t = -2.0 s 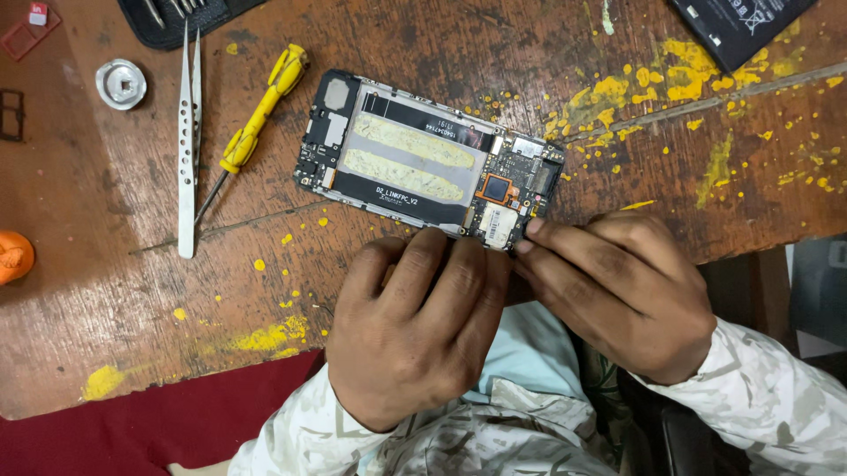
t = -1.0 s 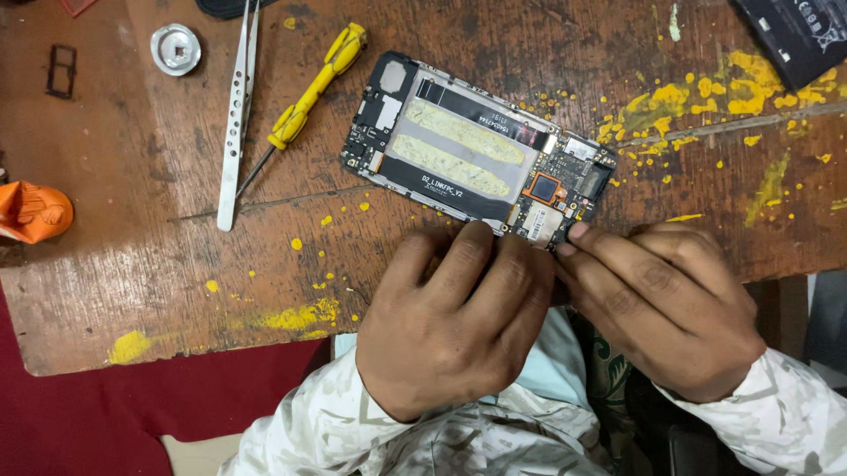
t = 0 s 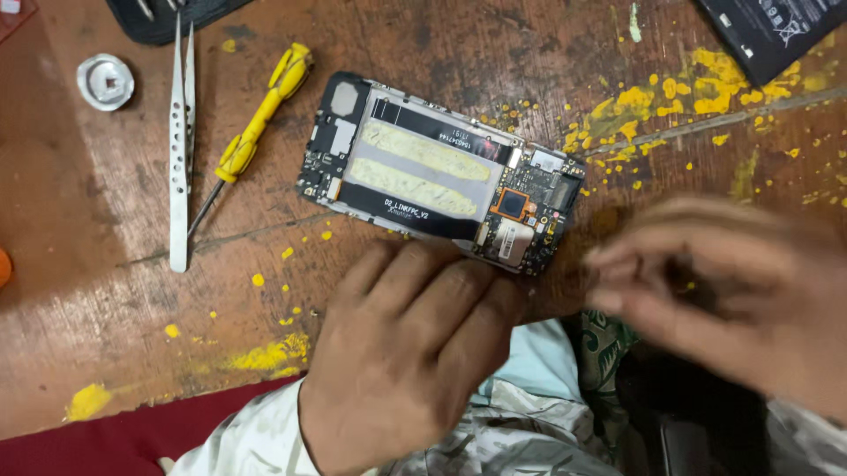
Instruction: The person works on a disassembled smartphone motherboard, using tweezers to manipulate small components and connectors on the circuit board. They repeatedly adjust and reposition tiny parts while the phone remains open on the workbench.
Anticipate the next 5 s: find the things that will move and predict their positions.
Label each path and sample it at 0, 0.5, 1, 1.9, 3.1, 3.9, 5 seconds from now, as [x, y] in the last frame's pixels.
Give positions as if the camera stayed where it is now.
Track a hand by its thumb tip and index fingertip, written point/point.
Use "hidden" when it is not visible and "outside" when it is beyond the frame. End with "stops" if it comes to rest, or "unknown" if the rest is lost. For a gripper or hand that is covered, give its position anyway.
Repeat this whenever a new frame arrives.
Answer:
left hand: [500, 339]/[508, 283] [516, 406]/[525, 374] [511, 387]/[527, 355] [505, 321]/[511, 292] [516, 299]/[514, 255] [509, 301]/[515, 243] [508, 307]/[517, 253]
right hand: [604, 305]/[593, 265] [564, 386]/[560, 365] [575, 346]/[581, 327] [596, 345]/[595, 321] [550, 242]/[561, 134] [548, 268]/[528, 206] [556, 279]/[553, 233]

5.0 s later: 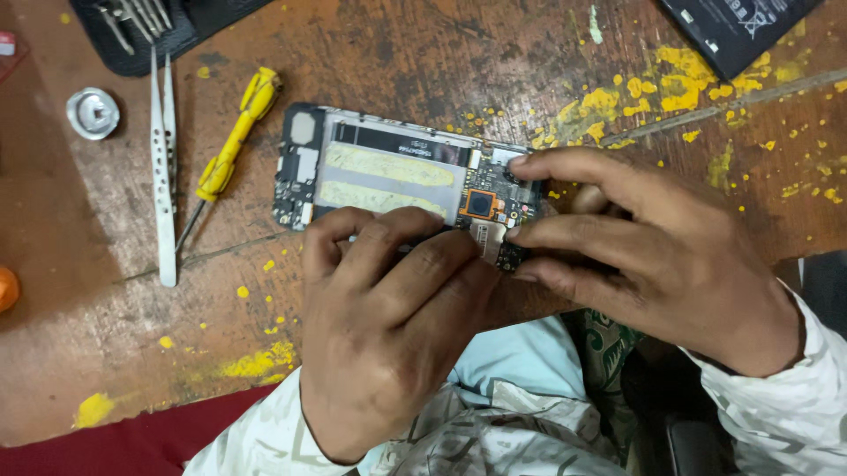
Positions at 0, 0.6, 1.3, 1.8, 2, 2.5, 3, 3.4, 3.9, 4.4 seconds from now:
opened smartphone: [410, 184] [416, 172] [428, 164] stops
left hand: [482, 310]/[487, 257] [476, 308]/[484, 268] [473, 328]/[469, 267] [473, 332]/[469, 270] [472, 329]/[470, 274] [474, 323]/[469, 270] [474, 323]/[471, 276] [471, 327]/[468, 280] [467, 333]/[470, 279] [467, 341]/[470, 270]
right hand: [538, 280]/[533, 234] [548, 278]/[539, 233] [542, 279]/[532, 252] [549, 276]/[522, 269] [557, 283]/[521, 275] [555, 289]/[518, 279] [545, 291]/[519, 276] [552, 298]/[519, 273] [547, 289]/[522, 264] [551, 296]/[524, 268]

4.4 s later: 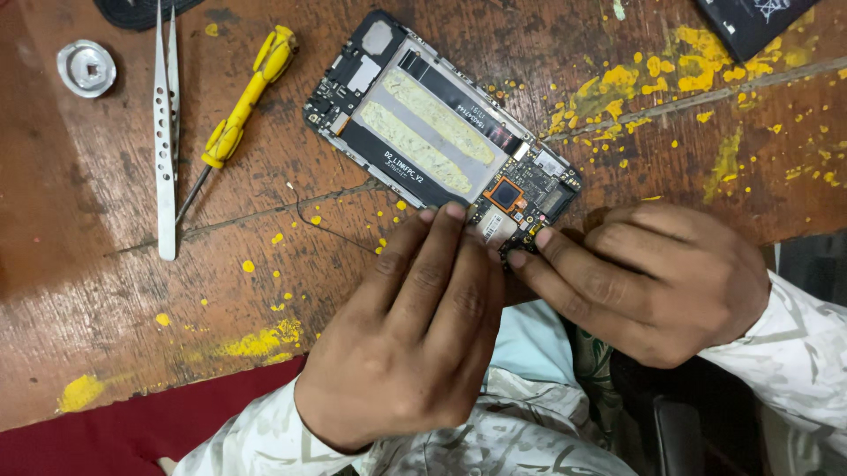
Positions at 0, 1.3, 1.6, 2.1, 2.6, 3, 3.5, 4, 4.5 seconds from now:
right hand: [556, 278]/[532, 249] [547, 278]/[521, 255] [549, 273]/[520, 251] [539, 280]/[524, 243] [542, 279]/[521, 247] [547, 281]/[519, 254] [555, 287]/[524, 251] [558, 292]/[526, 254] [536, 279]/[520, 240]

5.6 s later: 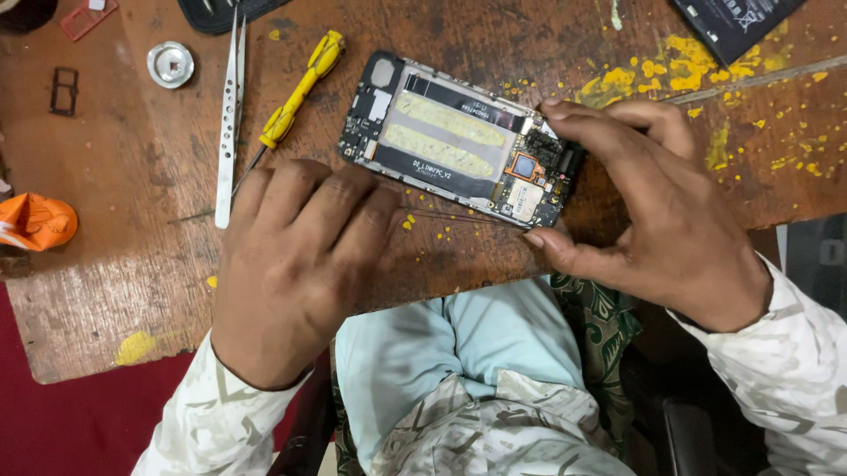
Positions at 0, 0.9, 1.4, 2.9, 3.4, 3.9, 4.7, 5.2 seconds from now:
thin black antenna cable: [430, 214] [437, 210] [433, 201] [445, 202] [454, 202] [451, 200] [439, 200] [420, 200]
left hand: [395, 231]/[389, 189] [399, 215]/[391, 178] [384, 231]/[392, 178] [377, 235]/[386, 187] [379, 233]/[383, 190] [382, 239]/[388, 188] [386, 232]/[385, 184] [371, 230]/[375, 178]
right hand: [540, 246]/[562, 122] [551, 242]/[553, 131] [537, 234]/[551, 118] [570, 212]/[557, 120] [555, 235]/[545, 199] [509, 260]/[520, 194] [485, 267]/[493, 191] [449, 277]/[460, 196]

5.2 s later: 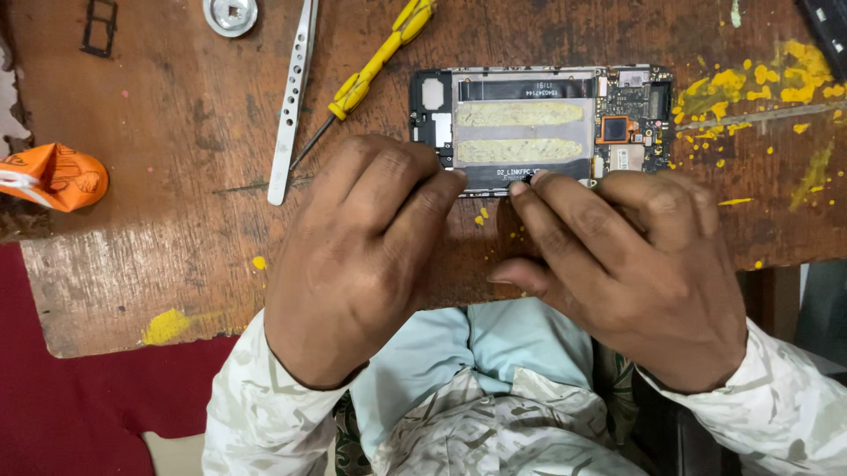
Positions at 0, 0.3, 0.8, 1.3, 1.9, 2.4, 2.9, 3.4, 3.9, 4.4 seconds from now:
thin black antenna cable: [490, 194] [467, 193] hidden hidden hidden hidden hidden hidden hidden hidden
left hand: [437, 223]/[454, 166] [431, 230]/[441, 167] [397, 228]/[405, 155] [426, 261]/[414, 210] [432, 260]/[420, 214] [428, 265]/[423, 216] [447, 267]/[428, 228] [414, 275]/[415, 224] [433, 287]/[428, 254] [427, 251]/[406, 245]
right hand: [502, 277]/[527, 193] [483, 276]/[498, 192] [474, 284]/[489, 193] [485, 304]/[491, 212] [489, 306]/[487, 217] [492, 309]/[484, 221] [492, 304]/[483, 226] [489, 307]/[481, 225] stops

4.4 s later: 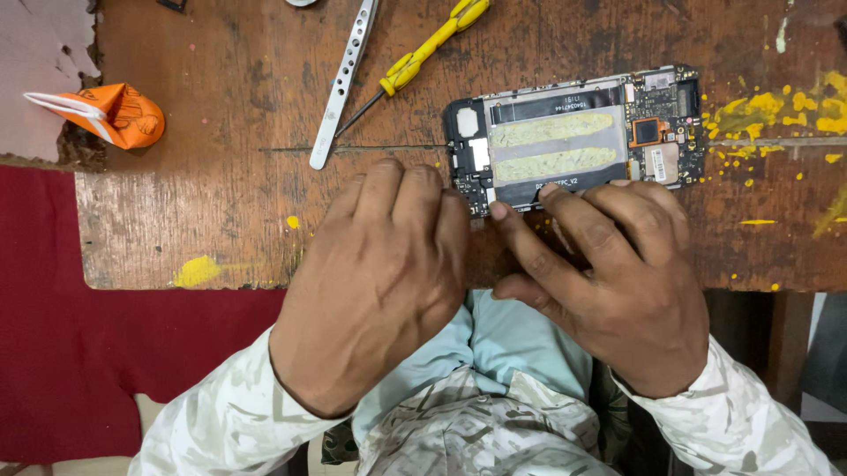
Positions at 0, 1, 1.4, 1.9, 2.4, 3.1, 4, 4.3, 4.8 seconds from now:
left hand: [447, 236]/[427, 228] [449, 215]/[443, 195] [448, 208]/[443, 191] [455, 199]/[447, 179] [463, 215]/[468, 166] [460, 208]/[466, 170] [439, 224]/[458, 166] [443, 225]/[465, 164] [444, 224]/[457, 168]
right hand: [495, 296]/[500, 219] [489, 294]/[501, 216] [491, 298]/[496, 221] [485, 299]/[500, 223] [483, 302]/[504, 208] [532, 242]/[500, 196] [540, 246]/[498, 193] [521, 246]/[496, 192] [517, 247]/[499, 193]

